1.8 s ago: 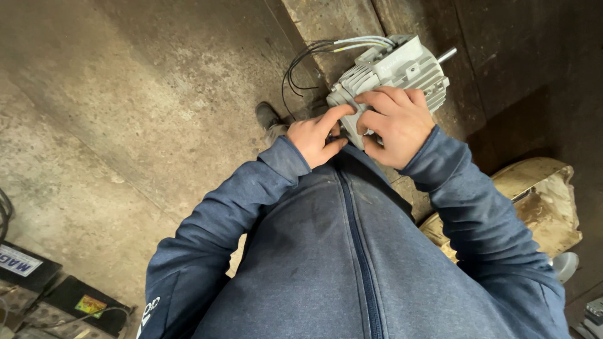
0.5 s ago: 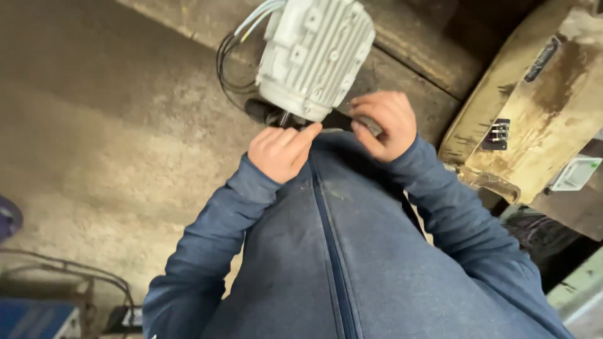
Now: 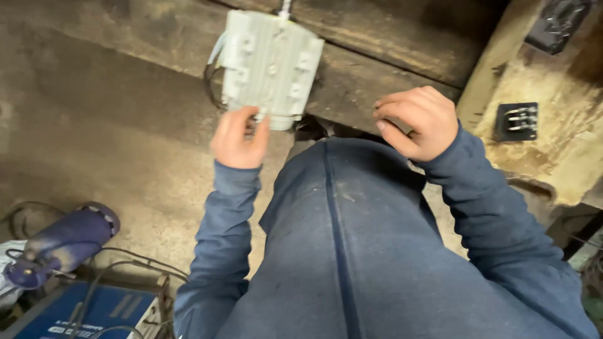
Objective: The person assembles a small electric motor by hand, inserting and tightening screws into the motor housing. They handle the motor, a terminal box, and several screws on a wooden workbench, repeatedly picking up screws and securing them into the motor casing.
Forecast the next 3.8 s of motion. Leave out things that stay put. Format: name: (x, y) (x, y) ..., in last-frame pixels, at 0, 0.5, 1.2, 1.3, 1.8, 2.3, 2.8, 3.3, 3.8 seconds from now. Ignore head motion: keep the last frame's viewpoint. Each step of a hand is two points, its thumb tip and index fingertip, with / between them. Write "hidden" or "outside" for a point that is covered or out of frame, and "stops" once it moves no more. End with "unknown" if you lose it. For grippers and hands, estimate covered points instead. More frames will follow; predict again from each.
long silver bolt: hidden hidden hidden hidden (564, 10) (573, 35) (533, 63) (489, 94) (440, 129)
left hand: (264, 120)/(254, 111) (334, 138)/(337, 130) (388, 162)/(387, 161) (389, 162)/(387, 161) (398, 165)/(393, 163) (397, 163)/(393, 160) (390, 163)/(386, 159) (388, 161)/(384, 155) (433, 150)/(433, 139)
right hand: (380, 122)/(379, 115) outside (554, 23)/(562, 11) (563, 14)/outside (562, 14)/(579, 4) (579, 37)/(585, 29) (559, 10)/outside (553, 11)/(563, 2) (460, 132)/(452, 125)

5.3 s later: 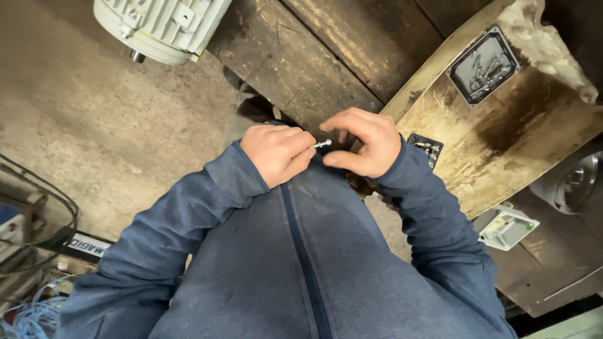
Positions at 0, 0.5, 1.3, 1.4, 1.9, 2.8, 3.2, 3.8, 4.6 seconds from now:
light grey finned electric motor: (165, 14) (165, 14) (165, 14) (165, 14) (165, 14) (165, 14) (165, 14) outside outside
long silver bolt: (318, 145) (302, 145) (204, 135) (192, 128) (170, 130) (190, 131) (182, 129) (100, 0) outside
small silver nut: (328, 142) (312, 143) (195, 134) (201, 117) (222, 59) (209, 54) (213, 52) hidden hidden
left hand: (312, 153)/(308, 147) (296, 154)/(291, 149) (190, 122)/(197, 147) (176, 122)/(185, 146) (160, 126)/(185, 133) (182, 127)/(200, 132) (169, 125)/(190, 127) (87, 4)/outside outside
right hand: (325, 154)/(327, 130) (314, 146)/(318, 135) (205, 134)/(195, 129) (210, 122)/(202, 117) (228, 64)/(230, 53) (212, 59)/(217, 51) (215, 58)/(218, 51) (157, 10)/outside outside

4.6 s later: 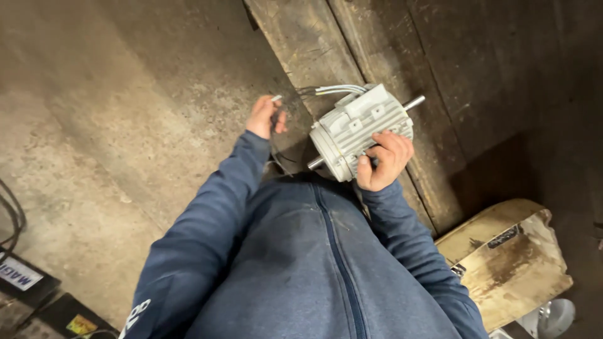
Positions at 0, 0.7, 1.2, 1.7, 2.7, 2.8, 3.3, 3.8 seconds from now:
light grey finned electric motor: (363, 132) (353, 110) (357, 108) (360, 109) (357, 111) (364, 110) (371, 122) (368, 108)
long silver bolt: (276, 98) (236, 72) (253, 105) (344, 158) (355, 132) (379, 141) (415, 148) (417, 136)
small silver nut: hidden hidden hidden hidden (367, 144) (371, 141) (359, 165) (352, 152)
left hand: (268, 99)/(277, 101) (226, 75)/(242, 74) (250, 109)/(254, 104) (338, 154)/(345, 151) (354, 130)/(361, 132) (375, 133)/(386, 135) (414, 143)/(418, 144) (416, 131)/(419, 131)
right hand: (362, 154)/(370, 152) (336, 106)/(345, 101) (341, 96)/(348, 90) (396, 140)/(396, 134) (371, 146)/(376, 144) (371, 143)/(376, 141) (358, 167)/(364, 167) (352, 157)/(359, 154)

